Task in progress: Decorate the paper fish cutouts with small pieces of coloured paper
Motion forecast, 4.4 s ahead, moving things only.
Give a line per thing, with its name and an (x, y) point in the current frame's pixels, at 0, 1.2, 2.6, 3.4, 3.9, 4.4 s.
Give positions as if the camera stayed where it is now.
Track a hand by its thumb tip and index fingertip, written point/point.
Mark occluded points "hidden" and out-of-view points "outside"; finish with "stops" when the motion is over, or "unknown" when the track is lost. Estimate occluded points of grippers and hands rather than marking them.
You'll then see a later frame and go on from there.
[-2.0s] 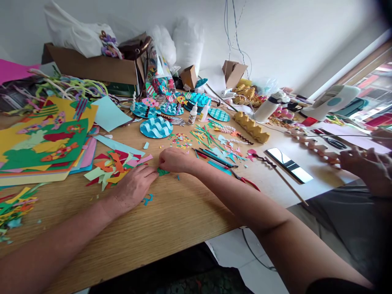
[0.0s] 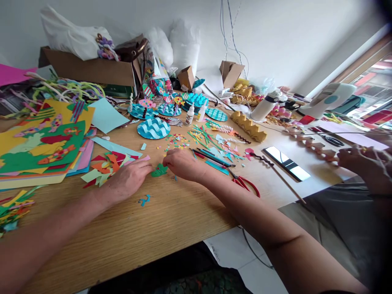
left hand: (144, 171)/(156, 172) (144, 171)/(157, 171) (145, 169)/(159, 171) (146, 161)/(159, 170) (142, 171)/(153, 177) (153, 186)/(161, 182)
right hand: (170, 164)/(164, 167) (160, 185)/(158, 184) (164, 183)/(160, 180) (166, 170)/(156, 171) (169, 165)/(162, 167) (162, 162)/(159, 164)

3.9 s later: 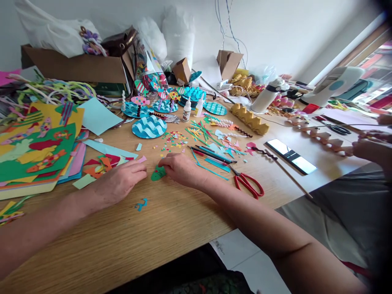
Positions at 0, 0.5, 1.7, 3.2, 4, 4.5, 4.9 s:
left hand: (137, 174)/(149, 179) (150, 189)/(158, 183) stops
right hand: (166, 165)/(159, 167) (158, 162)/(156, 165) (157, 170)/(154, 169) (162, 161)/(158, 165) (160, 169)/(156, 171) stops

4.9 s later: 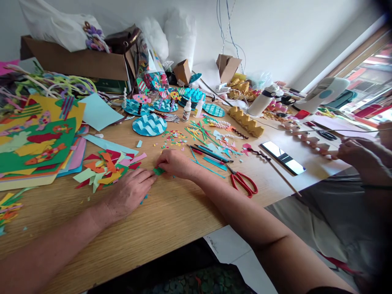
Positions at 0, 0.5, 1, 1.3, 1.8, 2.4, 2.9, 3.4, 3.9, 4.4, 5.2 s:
left hand: (150, 183)/(158, 178) (150, 183)/(157, 179) (149, 184)/(158, 178) (147, 183)/(158, 179) (147, 183)/(158, 179) (148, 183)/(158, 178) (147, 183)/(158, 179) (143, 183)/(158, 179) stops
right hand: (160, 166)/(156, 168) (161, 166)/(155, 168) (176, 150)/(172, 152) (164, 165)/(158, 167) (159, 165)/(155, 167) (187, 141)/(182, 142) (187, 145)/(182, 146) (189, 138)/(184, 139) (181, 130)/(177, 130) (176, 132)/(174, 131) (176, 130)/(178, 131)

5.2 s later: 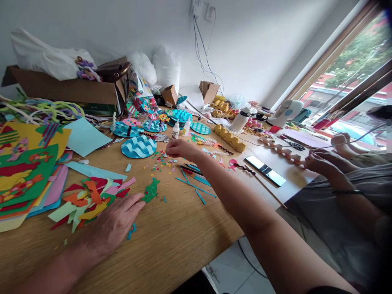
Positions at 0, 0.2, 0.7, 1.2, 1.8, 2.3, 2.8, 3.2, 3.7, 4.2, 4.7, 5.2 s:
tiny yellow paper piece: (167, 154) (165, 167) (158, 180) (170, 181) (173, 183) (169, 183) (164, 183) (165, 185) (163, 184) (161, 184) (161, 186) (151, 194)
left hand: (130, 211)/(145, 204) (135, 208)/(144, 201) (158, 181)/(159, 184) (172, 182)/(170, 186) (172, 183)/(174, 185) (170, 182)/(167, 186) (167, 183)/(164, 186) (169, 185)/(165, 187) (166, 185)/(164, 188) (162, 185)/(160, 189) (155, 188)/(154, 187) (134, 204)/(147, 202)
right hand: (165, 152)/(168, 153) (165, 166)/(167, 166) (159, 183)/(161, 184) (177, 186)/(177, 184) (178, 184)/(176, 187) (180, 182)/(175, 184) (175, 179)/(175, 183) (176, 177)/(181, 177) (170, 183)/(169, 185) (163, 185)/(165, 188) (163, 185)/(162, 189) (154, 192)/(153, 196)

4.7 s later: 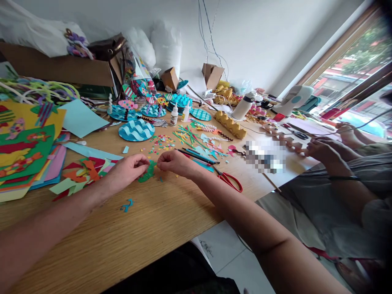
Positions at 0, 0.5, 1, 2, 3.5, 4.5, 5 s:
tiny yellow paper piece: (157, 167) (148, 173) hidden hidden hidden hidden hidden
left hand: (151, 167)/(151, 167) (131, 182)/(144, 181) stops
right hand: (159, 165)/(158, 169) (150, 172)/(150, 176) (150, 173)/(151, 176) (151, 173)/(150, 175) (153, 168)/(151, 170) (151, 170)/(148, 173) (151, 170)/(148, 174)

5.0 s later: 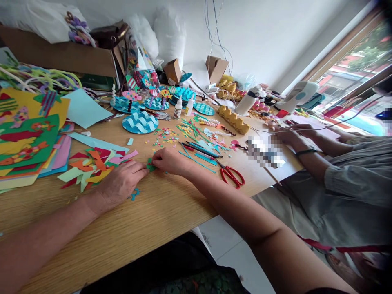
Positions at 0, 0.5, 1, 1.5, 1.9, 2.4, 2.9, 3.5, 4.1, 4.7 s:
right hand: (156, 161)/(153, 165) (184, 168)/(180, 167) (183, 157)/(179, 159) (177, 135)/(173, 136) (172, 132)/(169, 131) (170, 131)/(168, 130) (170, 130)/(168, 131) (170, 128)/(169, 130) (168, 128)/(163, 128) (181, 129)/(176, 129)

